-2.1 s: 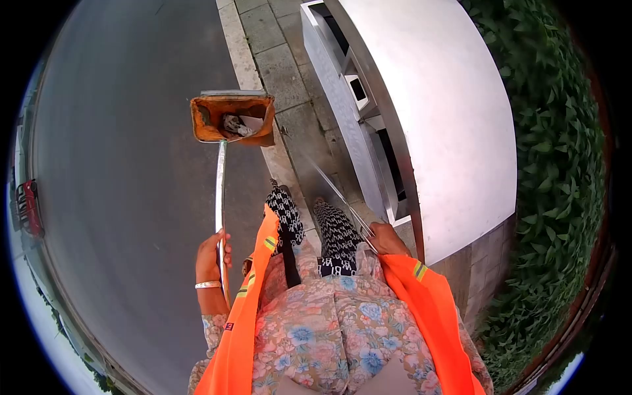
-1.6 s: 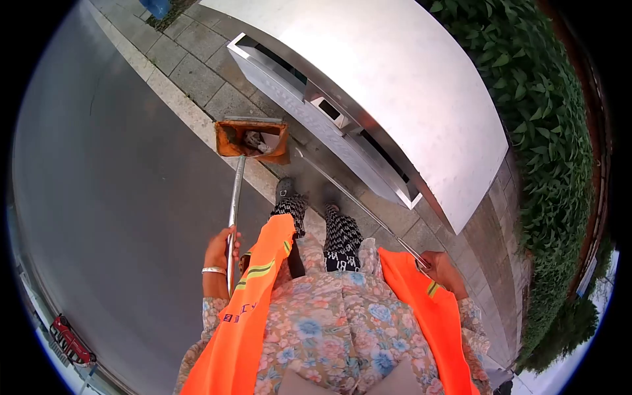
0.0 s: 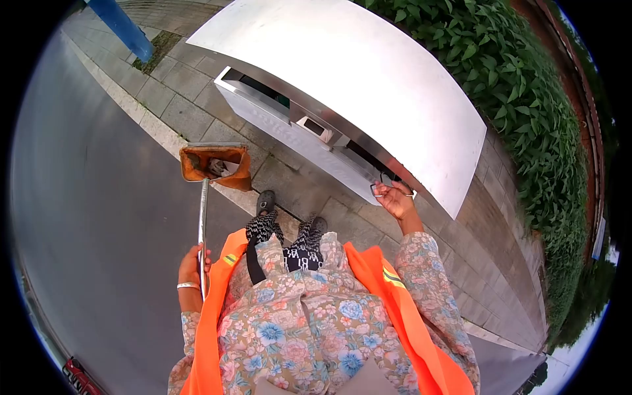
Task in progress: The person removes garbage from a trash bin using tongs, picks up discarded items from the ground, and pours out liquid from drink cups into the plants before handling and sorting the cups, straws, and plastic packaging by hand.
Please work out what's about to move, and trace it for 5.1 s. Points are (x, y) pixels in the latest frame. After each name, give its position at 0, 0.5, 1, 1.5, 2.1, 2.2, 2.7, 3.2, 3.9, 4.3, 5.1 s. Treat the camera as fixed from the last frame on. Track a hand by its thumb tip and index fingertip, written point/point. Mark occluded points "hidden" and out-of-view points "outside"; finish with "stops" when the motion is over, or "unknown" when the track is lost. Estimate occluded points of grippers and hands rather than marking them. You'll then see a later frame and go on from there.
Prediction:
orange long-handled dustpan: (215, 166) (197, 178) (214, 163) (243, 145) (257, 154) (259, 154) (278, 170) (302, 184) (299, 179) (285, 175) (173, 142)
long metal tongs: (383, 182) (365, 167) (370, 172) (398, 205) (406, 258) (408, 258) (398, 262) (397, 254) (381, 273) (374, 262) (241, 228)
curved green cucumber: hidden hidden hidden hidden (370, 154) (371, 153) (355, 154) (348, 153) (365, 153) hidden hidden
left hand: (200, 242)/(206, 251) (186, 259)/(190, 267) (189, 238)/(192, 245) (207, 219)/(211, 230) (224, 216)/(224, 227) (226, 216)/(226, 228) (231, 246)/(230, 257) (251, 262)/(248, 271) (247, 253)/(242, 262) (235, 250)/(237, 256) (180, 216)/(189, 211)
right hand: (394, 182)/(378, 182) (377, 159)/(366, 160) (381, 175)/(376, 173) (410, 242)/(399, 241) (421, 345)/(409, 343) (421, 351)/(410, 349) (424, 350)/(417, 346) (437, 335)/(441, 334) (434, 347)/(434, 343) (427, 327)/(431, 323) (349, 263)/(342, 270)

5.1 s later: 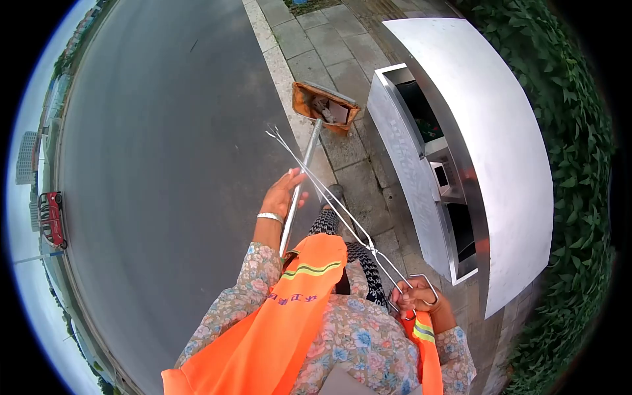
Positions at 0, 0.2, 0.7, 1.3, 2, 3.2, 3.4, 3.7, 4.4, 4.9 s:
orange long-handled dustpan: (325, 109) (317, 112) (317, 120) (341, 106) (345, 147) (325, 142) (324, 137) (347, 140) (401, 189) (385, 182)
long metal tongs: (346, 219) (345, 224) (339, 226) (345, 223) (441, 326) (457, 258) (459, 267) (457, 288) (440, 336) (424, 327)
curved green cucumber: hidden hidden hidden hidden hidden hidden hidden hidden (451, 223) (415, 205)
left hand: (292, 171)/(299, 171) (294, 173)/(296, 175) (289, 175)/(290, 181) (283, 159)/(301, 169) (305, 176)/(309, 183) (269, 186)/(274, 193) (266, 181)/(271, 188) (282, 182)/(286, 190) (324, 223)/(326, 209) (310, 225)/(307, 218)
right hand: (405, 297)/(396, 299) (409, 301)/(401, 302) (406, 302)/(397, 303) (414, 302)/(414, 291) (404, 394)/(405, 387) (454, 252)/(457, 257) (454, 271)/(456, 276) (444, 313)/(442, 316) outside outside

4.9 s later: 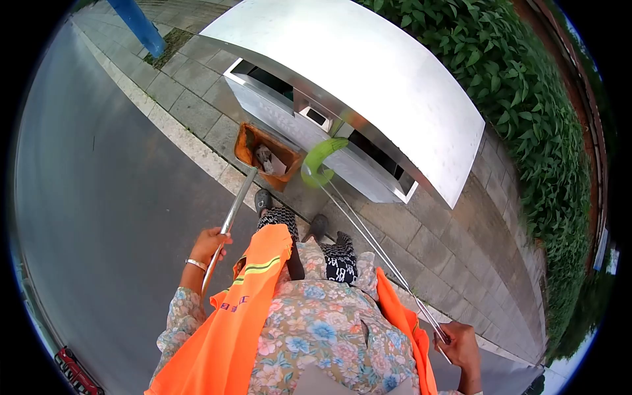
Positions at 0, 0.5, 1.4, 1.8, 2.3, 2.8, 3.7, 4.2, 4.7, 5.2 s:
orange long-handled dustpan: (267, 157) (265, 161) (241, 144) (245, 150) (228, 139) (181, 123) (159, 88) (163, 70) (180, 54) (202, 48)
long metal tongs: (383, 259) (357, 232) (348, 224) (395, 237) (371, 230) (289, 128) (275, 106) (221, 103) (205, 105) (204, 113)
curved green cucumber: (316, 160) (318, 157) (301, 197) stops
left hand: (225, 232)/(223, 229) (219, 241)/(222, 236) (198, 224)/(200, 221) (204, 218)/(206, 216) (196, 221)/(199, 217) (160, 193)/(164, 192) (136, 147)/(139, 147) (126, 113)/(129, 115) (131, 93)/(134, 95) (143, 77)/(147, 80)
right hand: (432, 339)/(435, 337) (415, 311)/(419, 305) (369, 253)/(376, 246) (430, 326)/(429, 318) (426, 298)/(422, 291) (325, 213)/(322, 211) (271, 122)/(274, 130) (196, 132)/(199, 135) (163, 142)/(165, 143) (151, 158)/(155, 160)

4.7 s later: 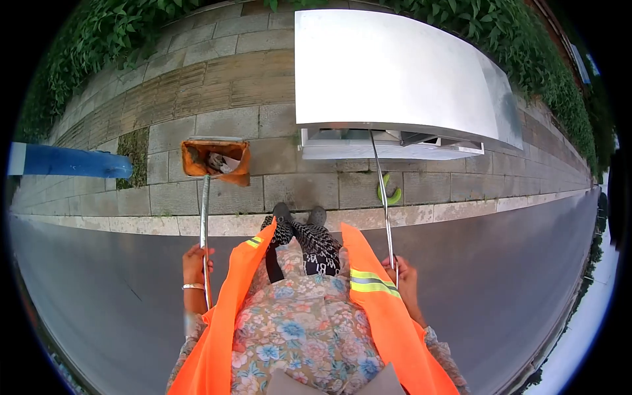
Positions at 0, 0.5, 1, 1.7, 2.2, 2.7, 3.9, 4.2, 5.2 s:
orange long-handled dustpan: (215, 161) (251, 137) (252, 120) (231, 114) (200, 88) (188, 79) (196, 116) (196, 111) (193, 86)
long metal tongs: (385, 205) (392, 213) (319, 216) (260, 207) (241, 168) (233, 158) (275, 178) (255, 156) (251, 113)
green and yellow plastic rice bag: (351, 133) (351, 133) (334, 134) (255, 109) (257, 76) (245, 59) (249, 80) stops
left hand: (204, 250)/(206, 246) (208, 223)/(213, 221) (192, 187)/(196, 179) (167, 186)/(174, 174) (139, 197)/(145, 180) (121, 203)/(128, 182) (156, 181)/(160, 170) (150, 169)/(155, 159) (151, 142)/(159, 134)
right hand: (386, 267)/(385, 266) (385, 287)/(387, 285) (314, 316)/(322, 308) (244, 325)/(255, 327) (240, 275)/(250, 274) (230, 283)/(239, 279) (274, 203)/(283, 204) (251, 184)/(259, 183) (242, 159)/(250, 164)

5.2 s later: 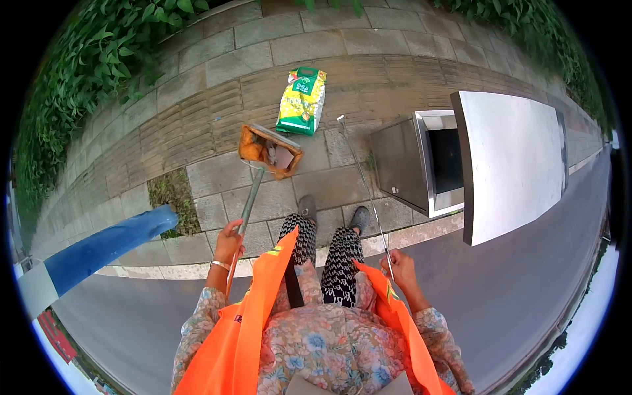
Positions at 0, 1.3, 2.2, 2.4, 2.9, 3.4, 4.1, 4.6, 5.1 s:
orange long-handled dustpan: (270, 151) (237, 113) (213, 137) (212, 135) (215, 132) (218, 130) (241, 111) (253, 117) (254, 120)
long metal tongs: (370, 197) (280, 79) (228, 179) (232, 175) (237, 178) (225, 175) (209, 154) (215, 148) (218, 150)
plastic drink cup with red straw: (306, 108) (306, 108) (306, 108) (306, 108) (306, 108) (306, 108) (306, 108) (306, 108) (318, 101)
left hand: (239, 238)/(244, 223) (215, 172)/(224, 170) (204, 174)/(213, 177) (208, 168)/(215, 172) (208, 170)/(214, 172) (203, 163)/(213, 171) (225, 174)/(225, 174) (233, 182)/(233, 184) (235, 181)/(235, 183)
right hand: (380, 259)/(386, 261) (319, 93)/(319, 98) (301, 182)/(296, 195) (303, 184)/(297, 199) (312, 184)/(306, 207) (287, 192)/(285, 208) (274, 150)/(277, 149) (317, 91)/(318, 86) (319, 80)/(320, 74)

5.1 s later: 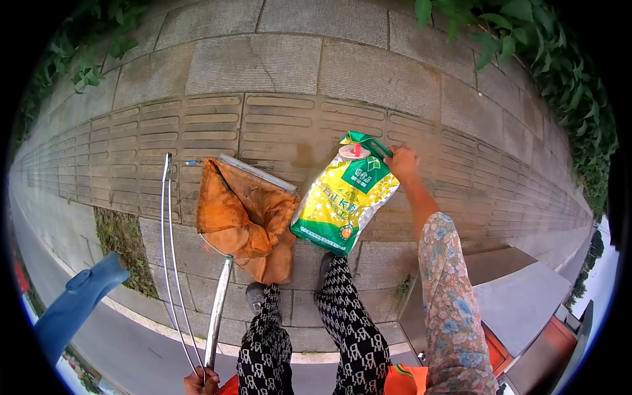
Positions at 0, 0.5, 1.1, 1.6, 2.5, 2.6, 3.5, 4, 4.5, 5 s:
orange long-handled dustpan: (247, 217) (242, 288) (353, 389) outside outside outside (401, 393) outside outside hidden
long metal tongs: (174, 281) (160, 334) outside outside outside outside outside outside outside hidden
green and yellow plastic rice bag: (346, 194) (343, 278) (279, 374) (251, 379) (333, 383) (333, 380) (293, 375) (291, 394) outside outside
plastic drink cup with red straw: (353, 152) (330, 299) outside outside outside outside outside hidden hidden hidden
left hand: (214, 377)/(214, 378) outside outside outside outside outside outside outside outside outside
right hand: (388, 161)/(392, 148) (339, 343)/(350, 337) outside outside outside outside outside unknown

